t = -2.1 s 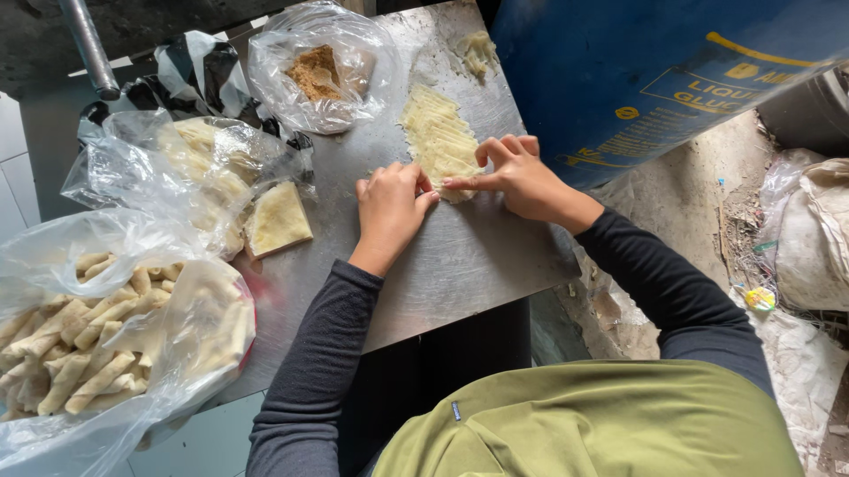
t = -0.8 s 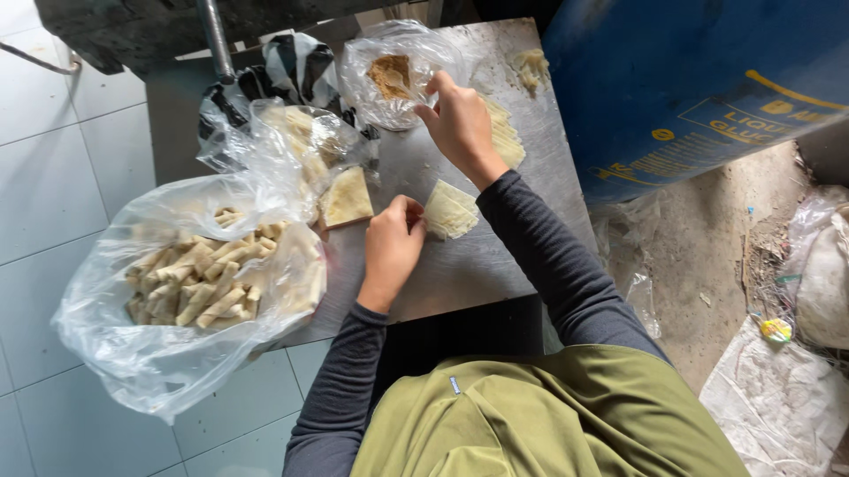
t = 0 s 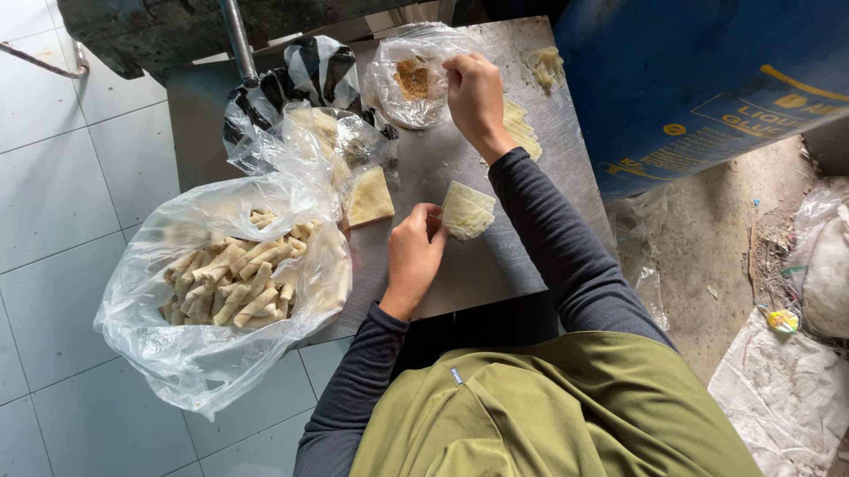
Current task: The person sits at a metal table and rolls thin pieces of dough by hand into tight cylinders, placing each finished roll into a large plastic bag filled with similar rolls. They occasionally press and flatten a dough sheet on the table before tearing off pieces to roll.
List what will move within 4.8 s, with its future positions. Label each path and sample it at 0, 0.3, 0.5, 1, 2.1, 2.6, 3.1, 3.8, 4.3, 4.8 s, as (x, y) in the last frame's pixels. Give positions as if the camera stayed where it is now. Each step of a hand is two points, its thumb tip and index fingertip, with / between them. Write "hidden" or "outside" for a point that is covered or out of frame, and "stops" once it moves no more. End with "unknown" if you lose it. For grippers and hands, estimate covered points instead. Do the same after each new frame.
clear plastic spoon: (432, 72) (437, 69) (443, 81) (483, 191) (503, 152) (438, 77) stops
left hand: (446, 226)/(439, 212) (444, 225)/(438, 212) (447, 224)/(439, 210) (447, 226)/(438, 210) (448, 222)/(445, 210) (460, 223)/(458, 219) (466, 235)/(464, 222) (454, 233)/(459, 222) (454, 223)/(457, 220) (460, 217)/(454, 216)
right hand: (445, 57)/(438, 54) (455, 67)/(444, 60) (466, 76)/(459, 69) (529, 197)/(519, 188) (545, 177)/(545, 168) (496, 185)/(499, 172) (492, 221)/(497, 216) (472, 239)/(468, 224) (471, 235)/(470, 221) (469, 225)/(470, 216)

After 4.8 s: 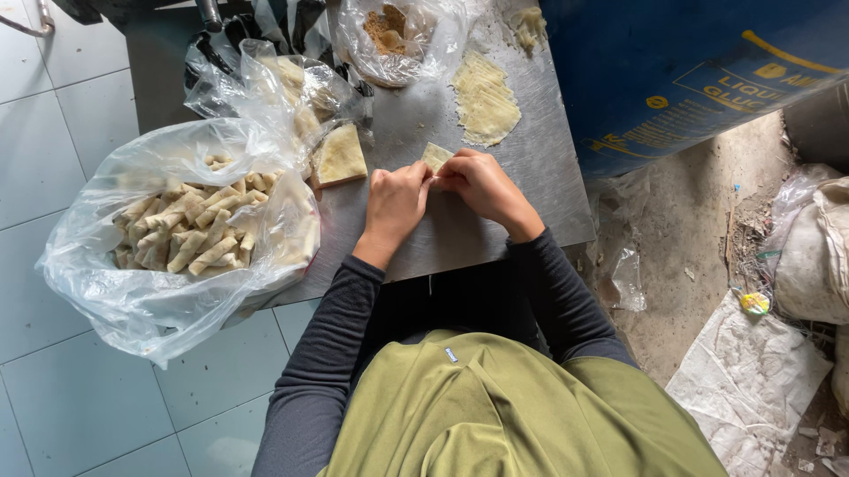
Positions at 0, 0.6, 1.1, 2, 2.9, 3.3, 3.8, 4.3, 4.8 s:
thin dough wrapper: (435, 162) (433, 162) (437, 168) (437, 165) (430, 142) hidden hidden hidden hidden
left hand: (432, 178)/(427, 177) (435, 184)/(430, 181) (431, 172)/(424, 169) (430, 168)/(425, 166) (420, 176)/(415, 170) (418, 173)/(409, 172) (427, 182)/(407, 164) (427, 175)/(417, 176) (420, 168)/(416, 163)
right hand: (441, 187)/(443, 178) (445, 182)/(444, 177) (439, 177)/(446, 162) (441, 168)/(445, 161) (445, 144)/(425, 117) (408, 82)/(412, 70) (249, 211)/(225, 209) (417, 45)/(428, 30) (412, 9)/(408, 16)

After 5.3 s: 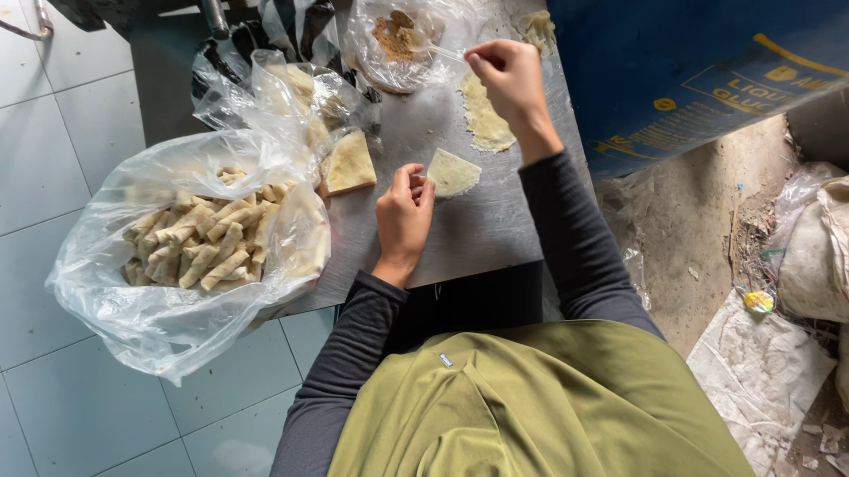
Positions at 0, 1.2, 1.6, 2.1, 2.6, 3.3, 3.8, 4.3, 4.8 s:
clear plastic spoon: (435, 49) (492, 170) (421, 38) stops
left hand: (431, 182)/(419, 167) (431, 181)/(428, 164) (442, 181)/(438, 172) (446, 189)/(444, 183) (448, 201)/(444, 182) (443, 171)/(438, 167) (443, 176)/(441, 180) (440, 167)/(437, 164) (439, 162)/(429, 162)
right hand: (466, 50)/(460, 49) (528, 175)/(520, 169) (433, 46)/(442, 49) (477, 177)/(485, 169) (459, 188)/(458, 170) (450, 176)/(450, 167) (461, 183)/(460, 176) (445, 173)/(452, 161) (447, 159)/(455, 152)

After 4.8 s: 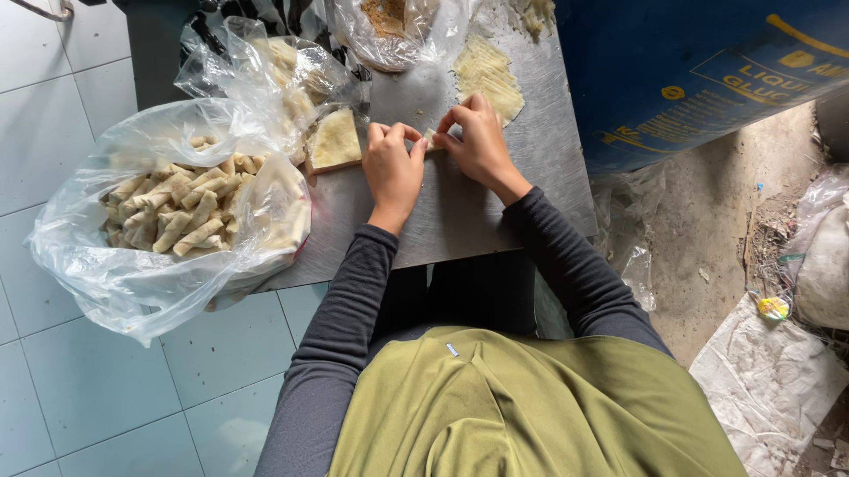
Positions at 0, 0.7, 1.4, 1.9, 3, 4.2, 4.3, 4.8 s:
thin dough wrapper: hidden hidden hidden (485, 108) (521, 51) (437, 137) stops
left hand: (426, 141)/(416, 141) (419, 129)/(405, 121) (257, 152)/(246, 162) (240, 142)/(214, 117) (486, 126)/(489, 107) (415, 138)/(410, 134) (415, 140)/(411, 135) (411, 140)/(409, 128)
right hand: (435, 139)/(444, 131) (431, 126)/(443, 109) (513, 95)/(521, 96) (490, 129)/(484, 125) (531, 23)/(523, 19) outside/(408, 3) (410, 10)/(402, 6) (417, 21)/(413, 14)

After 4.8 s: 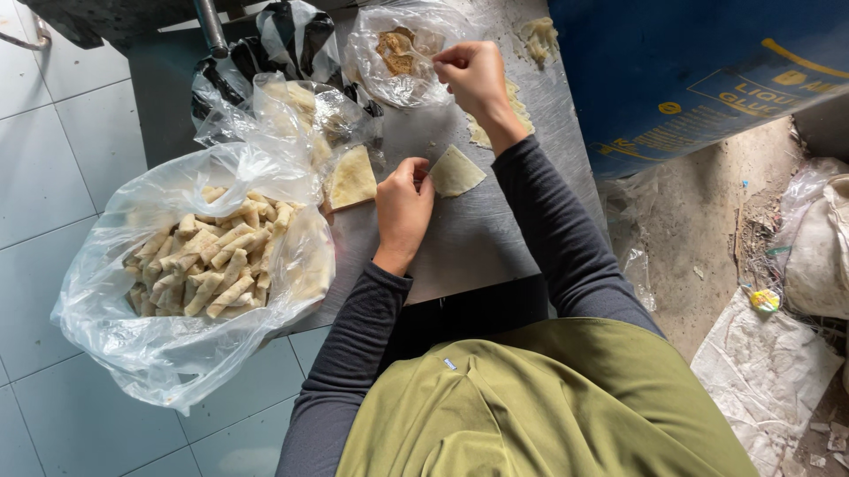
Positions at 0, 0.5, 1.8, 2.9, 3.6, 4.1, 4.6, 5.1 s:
clear plastic spoon: (419, 56) (479, 161) (420, 54) stops
left hand: (428, 174)/(425, 162) (429, 175)/(426, 163) (435, 175)/(437, 160) (452, 178)/(448, 176) (447, 190)/(444, 182) (445, 164)/(443, 161) (445, 170)/(442, 173) (448, 161)/(442, 159)
right hand: (430, 58)/(425, 51) (511, 170)/(504, 166) (447, 73)/(451, 66) (480, 175)/(484, 173) (465, 184)/(460, 171) (457, 173)/(462, 162) (454, 175)/(462, 172) (453, 165)/(464, 158)

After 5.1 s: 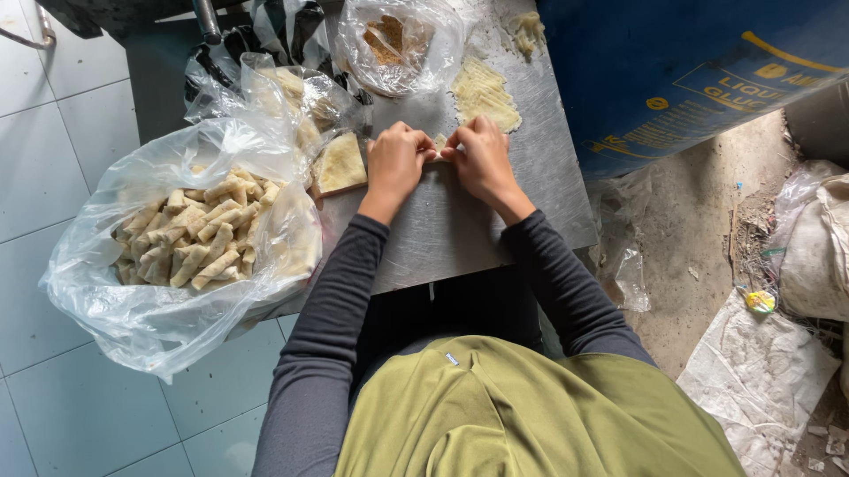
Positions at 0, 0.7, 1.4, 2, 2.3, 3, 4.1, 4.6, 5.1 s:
thin dough wrapper: (439, 150) (440, 146) (437, 161) (408, 145) hidden hidden hidden hidden hidden
thin dough wrapper: hidden hidden hidden hidden hidden (486, 111) (445, 171) (439, 174) (437, 174)
left hand: (435, 150)/(430, 147) (437, 156)/(430, 147) (423, 139)/(410, 121) (409, 154)/(394, 154) (207, 220)/(201, 228) (323, 173)/(312, 150) (426, 174)/(421, 161) (419, 170)/(412, 161) (417, 173)/(412, 164)
right hand: (440, 153)/(451, 147) (447, 148)/(450, 140) (439, 133)/(451, 120) (503, 114)/(506, 115) (491, 137)/(490, 125) (496, 101)/(494, 102) (503, 126)/(500, 126) (469, 104)/(475, 101) (414, 46)/(411, 39)

